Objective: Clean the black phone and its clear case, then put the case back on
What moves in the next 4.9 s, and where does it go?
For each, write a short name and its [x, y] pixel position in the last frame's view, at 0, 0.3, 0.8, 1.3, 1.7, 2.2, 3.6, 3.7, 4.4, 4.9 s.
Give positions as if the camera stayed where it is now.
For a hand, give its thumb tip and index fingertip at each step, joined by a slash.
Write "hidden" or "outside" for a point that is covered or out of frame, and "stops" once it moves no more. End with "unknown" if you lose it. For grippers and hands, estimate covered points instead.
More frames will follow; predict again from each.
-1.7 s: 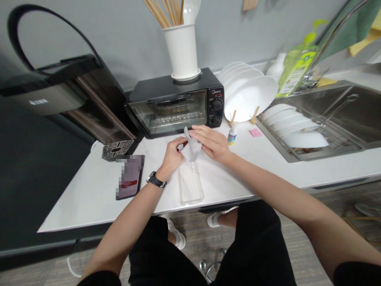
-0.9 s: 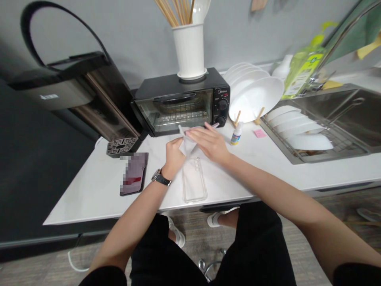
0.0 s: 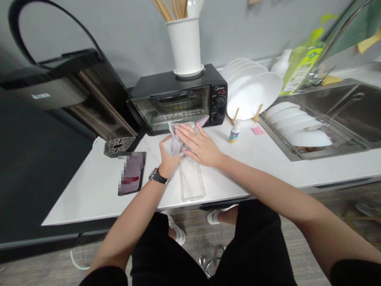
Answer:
light gray cleaning cloth: [180, 137] [194, 130] [197, 129] [198, 129] [192, 135] [196, 133] [196, 134] [191, 144] [198, 132] [197, 134]
right hand: [184, 151]/[176, 128] [191, 140]/[193, 114] [196, 136]/[195, 115] [193, 137]/[195, 114] [194, 136]/[187, 127] [195, 133]/[191, 132] [201, 135]/[190, 127] [194, 142]/[186, 136] [203, 132]/[191, 128] [203, 134]/[192, 124]

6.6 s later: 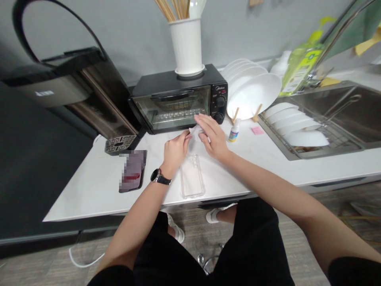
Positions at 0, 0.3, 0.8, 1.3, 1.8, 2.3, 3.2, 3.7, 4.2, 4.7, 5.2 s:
smartphone with black screen and lilac back: [190, 133] [193, 132] [192, 135] [197, 131] [197, 126] [194, 134] [197, 131] [193, 128] [193, 128] [194, 129] [188, 133]
light gray cleaning cloth: [196, 133] [200, 126] [199, 132] [193, 140] [192, 138] [202, 124] [184, 144] [179, 144] [181, 142] [191, 134] [197, 133]
left hand: [186, 139]/[187, 135] [189, 137]/[188, 133] [190, 139]/[190, 133] [187, 140]/[189, 135] [186, 141]/[188, 134] [192, 137]/[185, 137] [187, 142]/[191, 145] [189, 139]/[188, 146] unknown
right hand: [199, 137]/[193, 118] [203, 132]/[196, 113] [200, 136]/[194, 116] [192, 147]/[188, 121] [189, 151]/[184, 125] [204, 123]/[200, 128] [187, 146]/[176, 138] [186, 148]/[173, 136] [185, 154]/[172, 140] [189, 146]/[182, 133] [197, 137]/[192, 133]

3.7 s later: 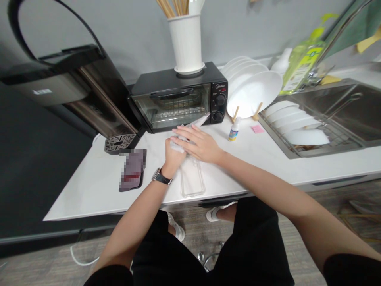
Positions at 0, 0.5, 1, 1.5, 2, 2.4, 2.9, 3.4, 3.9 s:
smartphone with black screen and lilac back: [193, 127] [194, 128] [194, 128] [188, 132] [182, 144] [188, 146] stops
light gray cleaning cloth: [179, 143] [181, 141] [191, 133] [197, 133] [188, 133] [189, 131] [191, 126] stops
right hand: [186, 147]/[173, 135] [185, 153]/[172, 139] [189, 145]/[182, 132] [197, 136]/[192, 132] [188, 153]/[177, 138] [187, 166]/[179, 132] [186, 160]/[179, 130] [188, 156]/[180, 128] [188, 158]/[178, 134]

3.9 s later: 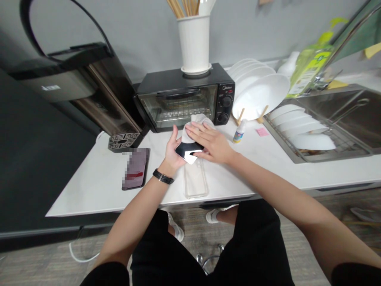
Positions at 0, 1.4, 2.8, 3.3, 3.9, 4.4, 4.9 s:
smartphone with black screen and lilac back: [192, 145] [191, 146] [197, 135] [194, 131] [185, 132] [184, 145] [193, 176]
light gray cleaning cloth: [196, 128] [196, 129] [191, 142] [188, 142] [186, 147] [230, 141] [226, 144]
left hand: [176, 123]/[199, 131] [174, 126]/[196, 126] [178, 127]/[195, 131] [171, 125]/[191, 124] [162, 125]/[183, 122] [166, 128]/[179, 125] [182, 168]/[182, 154]
right hand: [193, 158]/[184, 134] [196, 158]/[187, 135] [189, 167]/[179, 142] [188, 169]/[177, 149] [187, 177]/[175, 163] [224, 152]/[215, 140] [202, 193]/[201, 166]

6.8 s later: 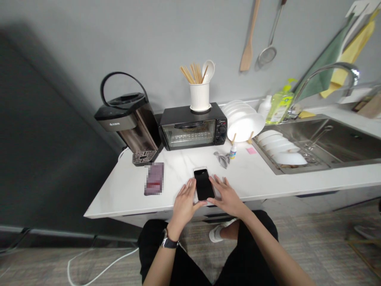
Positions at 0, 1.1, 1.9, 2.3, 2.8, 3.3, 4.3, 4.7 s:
left hand: [206, 202]/[196, 179] [205, 199]/[200, 180] [199, 201]/[199, 184] [201, 202]/[200, 186] [206, 201]/[200, 181] [207, 198]/[201, 180] [211, 196]/[201, 176] [213, 197]/[201, 177]
right hand: [207, 200]/[207, 178] [206, 198]/[208, 179] [204, 198]/[205, 178] [203, 197]/[205, 179] [201, 164]/[200, 167] [195, 169]/[198, 171] stops

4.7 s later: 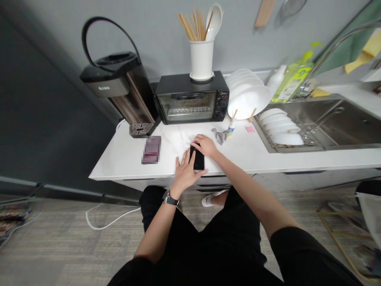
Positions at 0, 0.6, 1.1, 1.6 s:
light gray cleaning cloth: [220, 135] [218, 146] [193, 150] [196, 145]
left hand: [206, 169]/[196, 150] [206, 168]/[186, 146] [201, 167]/[181, 147] [203, 166]/[182, 146]
right hand: [191, 142]/[193, 144] [218, 149]/[215, 148] [190, 158]/[185, 155] [193, 154]/[190, 149]

